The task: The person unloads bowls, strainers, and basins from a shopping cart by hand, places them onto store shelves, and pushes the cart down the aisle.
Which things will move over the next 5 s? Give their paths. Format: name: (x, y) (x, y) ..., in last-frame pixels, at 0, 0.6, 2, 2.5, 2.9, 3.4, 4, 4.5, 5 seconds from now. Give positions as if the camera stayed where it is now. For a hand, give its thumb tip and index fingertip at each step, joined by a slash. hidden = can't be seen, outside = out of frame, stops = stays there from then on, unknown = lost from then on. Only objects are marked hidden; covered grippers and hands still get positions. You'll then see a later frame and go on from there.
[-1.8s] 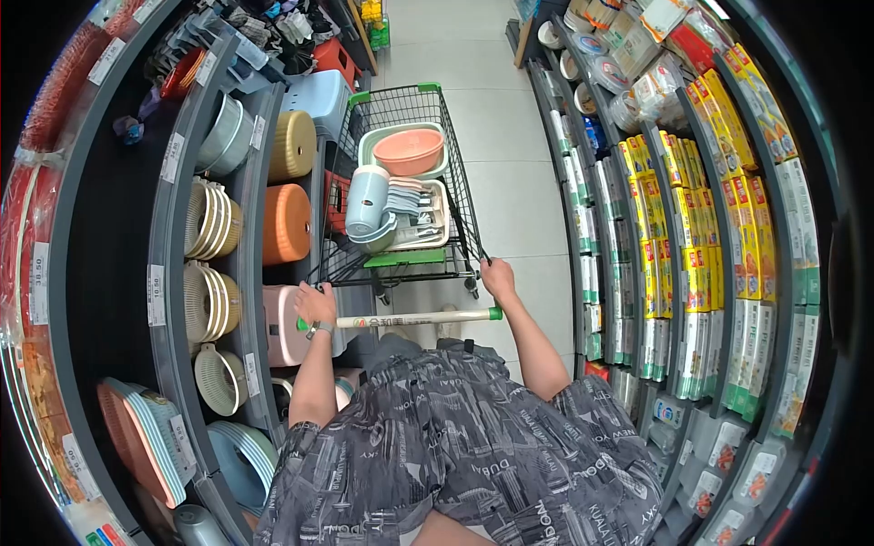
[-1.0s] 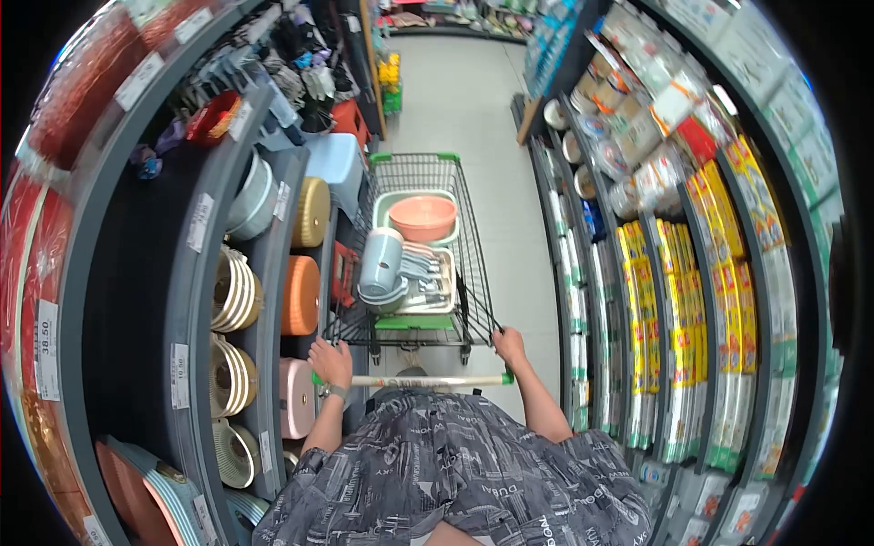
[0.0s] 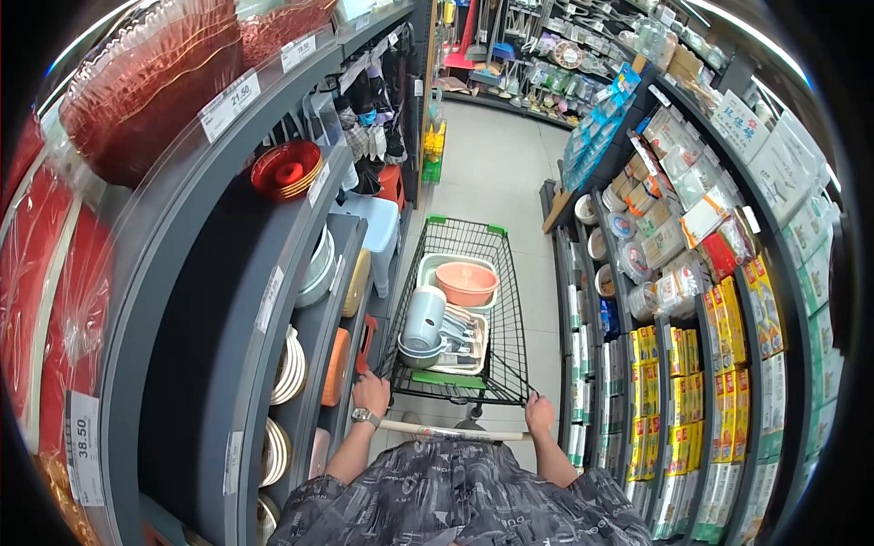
black wire shopping cart with green trim: (456, 319) (471, 295) (495, 242) (490, 224) (486, 210) (483, 204) (485, 200) (488, 183) (488, 176)
left hand: (383, 379)/(369, 378) (399, 359)/(387, 361) (424, 292)/(412, 296) (425, 265)/(413, 269) (426, 248)/(415, 251) (426, 241)/(414, 244) (430, 240)/(418, 242) (435, 217)/(424, 219) (434, 208)/(425, 203)
right hand: (534, 392)/(536, 405) (544, 366)/(546, 379) (547, 305)/(553, 309) (545, 285)/(551, 290) (543, 271)/(552, 276) (537, 267)/(548, 271) (541, 263)/(551, 268) (538, 237)/(547, 240) (534, 226)/(545, 227)

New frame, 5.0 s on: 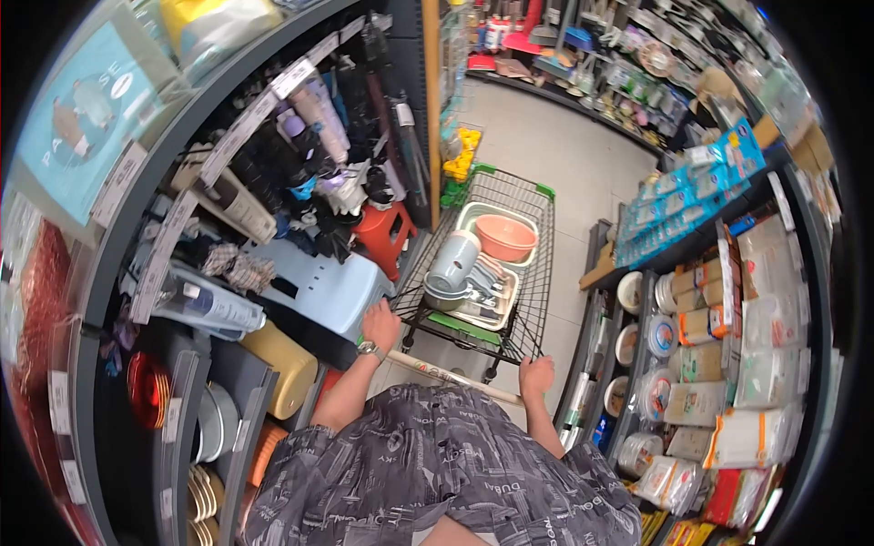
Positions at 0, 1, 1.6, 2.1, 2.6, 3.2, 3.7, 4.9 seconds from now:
black wire shopping cart with green trim: (483, 270) (495, 270) (490, 276) (476, 293) (459, 319) (451, 362) (452, 403) (408, 452)
left hand: (391, 316)/(382, 305) (404, 316)/(393, 304) (395, 321)/(384, 307) (388, 337)/(380, 320) (394, 374)/(394, 363) (374, 408)/(376, 399) (361, 435)/(364, 426) (350, 478)/(345, 470)
right hand: (526, 358)/(543, 362) (542, 347)/(553, 354) (532, 359)/(544, 364) (507, 381)/(526, 376) (491, 407)/(503, 401) (473, 444)/(482, 442) (457, 478)/(466, 474) (439, 511)/(453, 508)

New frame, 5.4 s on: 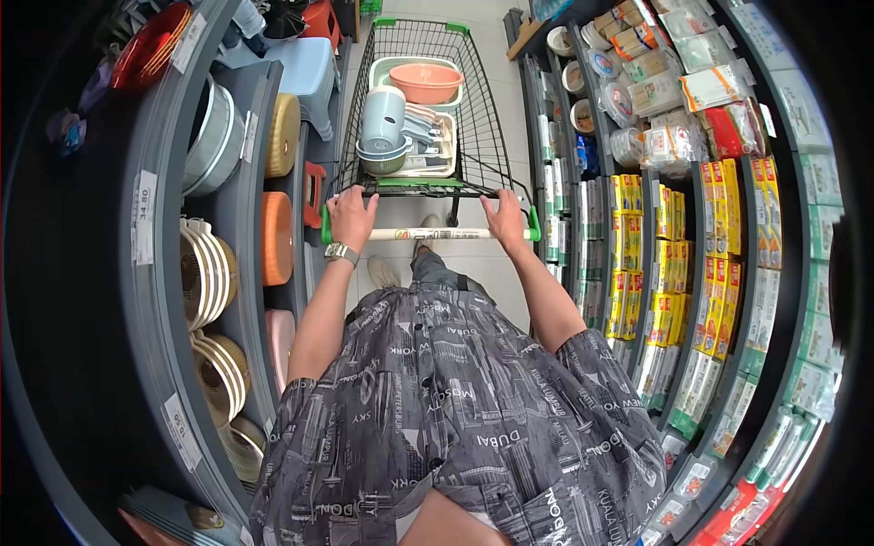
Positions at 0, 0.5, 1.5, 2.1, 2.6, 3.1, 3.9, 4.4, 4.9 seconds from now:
black wire shopping cart with green trim: (421, 120) (417, 141) (426, 181) (431, 215) (436, 235) (426, 247) (420, 284) (415, 305) (406, 314)
left hand: (375, 196)/(362, 191) (374, 231)/(357, 222) (379, 276)/(362, 267) (377, 298)/(362, 289) (380, 315)/(359, 302) (379, 327)/(360, 314) (364, 352)/(358, 351) (362, 370)/(356, 369) (369, 384)/(355, 375)
right hand: (484, 197)/(496, 192) (471, 231)/(488, 226) (474, 277)/(490, 267) (472, 295)/(485, 287) (473, 311)/(488, 301) (469, 321)/(485, 309) (485, 344)/(491, 342) (480, 361)/(486, 358) (464, 372)/(477, 360)

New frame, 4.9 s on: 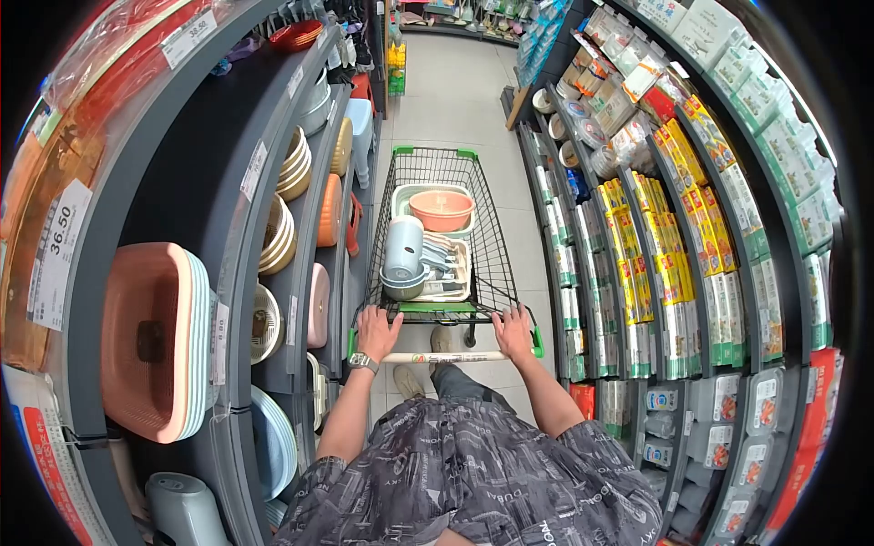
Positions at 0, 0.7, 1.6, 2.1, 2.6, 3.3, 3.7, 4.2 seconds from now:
black wire shopping cart with green trim: (437, 244) (440, 249) (450, 266) (453, 284) (457, 295) (456, 309) (452, 315) (451, 318)
left hand: (400, 316)/(386, 314) (406, 328)/(381, 323) (398, 337)/(381, 339) (410, 365)/(384, 358) (424, 393)/(397, 376) (426, 403)/(398, 388) stops
right hand: (493, 315)/(504, 311) (484, 326)/(499, 322) (484, 341)/(497, 337) (487, 362)/(498, 354) (497, 381)/(505, 371) (498, 395)/(506, 383) (494, 397)/(503, 385) (488, 394)/(500, 385)

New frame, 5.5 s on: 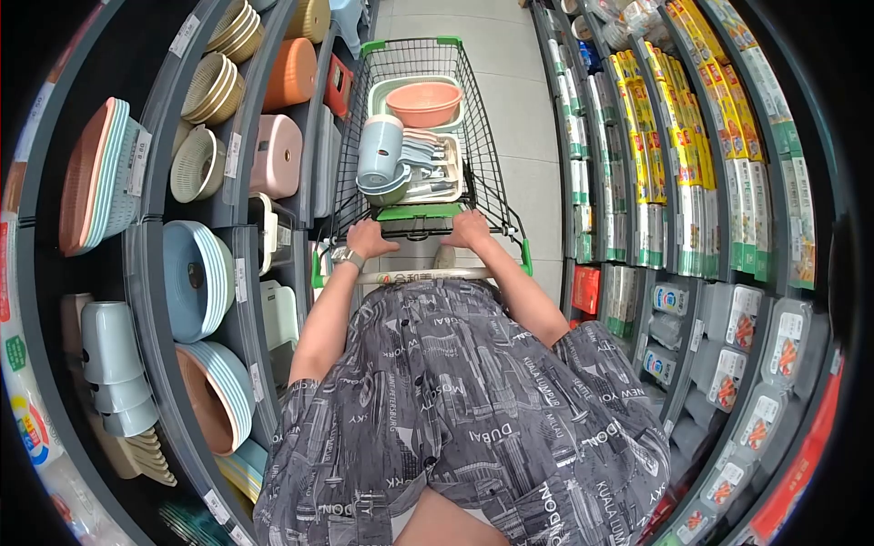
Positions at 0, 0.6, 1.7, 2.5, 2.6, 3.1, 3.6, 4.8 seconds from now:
black wire shopping cart with green trim: (417, 149) (418, 149) (414, 152) (418, 162) (418, 163) (416, 173) (415, 181) (401, 206)
left hand: (397, 249)/(376, 236) (401, 246)/(377, 241) (400, 259)/(377, 241) (370, 239)/(368, 236) (371, 240)/(367, 238) (365, 248)/(367, 248) (366, 260)/(368, 257) (365, 279)/(366, 278)
right hand: (441, 243)/(460, 225) (439, 243)/(462, 225) (438, 250)/(461, 231) (461, 241)/(468, 237) (462, 243)/(469, 238) (467, 252)/(467, 250) (466, 265)/(465, 262) (449, 286)/(456, 291)

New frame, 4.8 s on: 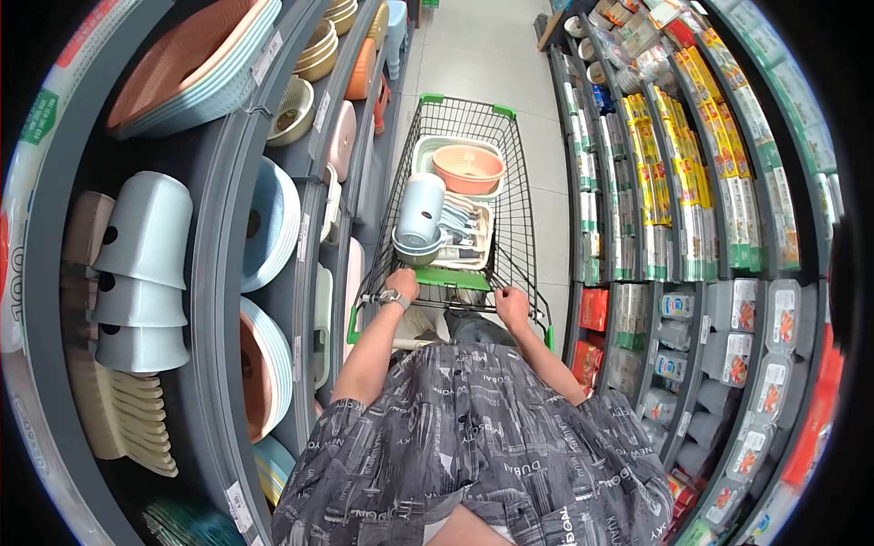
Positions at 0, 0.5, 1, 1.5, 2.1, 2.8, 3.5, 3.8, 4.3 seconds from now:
black wire shopping cart with green trim: (456, 212) (459, 216) (465, 219) (467, 220) (464, 223) (456, 218) (467, 201) (463, 198) (457, 182)
left hand: (411, 281)/(410, 281) (416, 284)/(413, 285) (428, 289)/(421, 295) (433, 307)/(428, 314) (431, 309)/(424, 315) (428, 299)/(421, 308) (428, 280)/(422, 288) (422, 276)/(416, 283) (427, 253)/(420, 262)
right hand: (498, 288)/(502, 296) (501, 292)/(504, 297) (493, 290)/(499, 298) (486, 307)/(492, 311) (489, 305)/(495, 307) (486, 296)/(493, 302) (488, 279)/(492, 282) (483, 275)/(487, 279) (503, 249)/(506, 255)

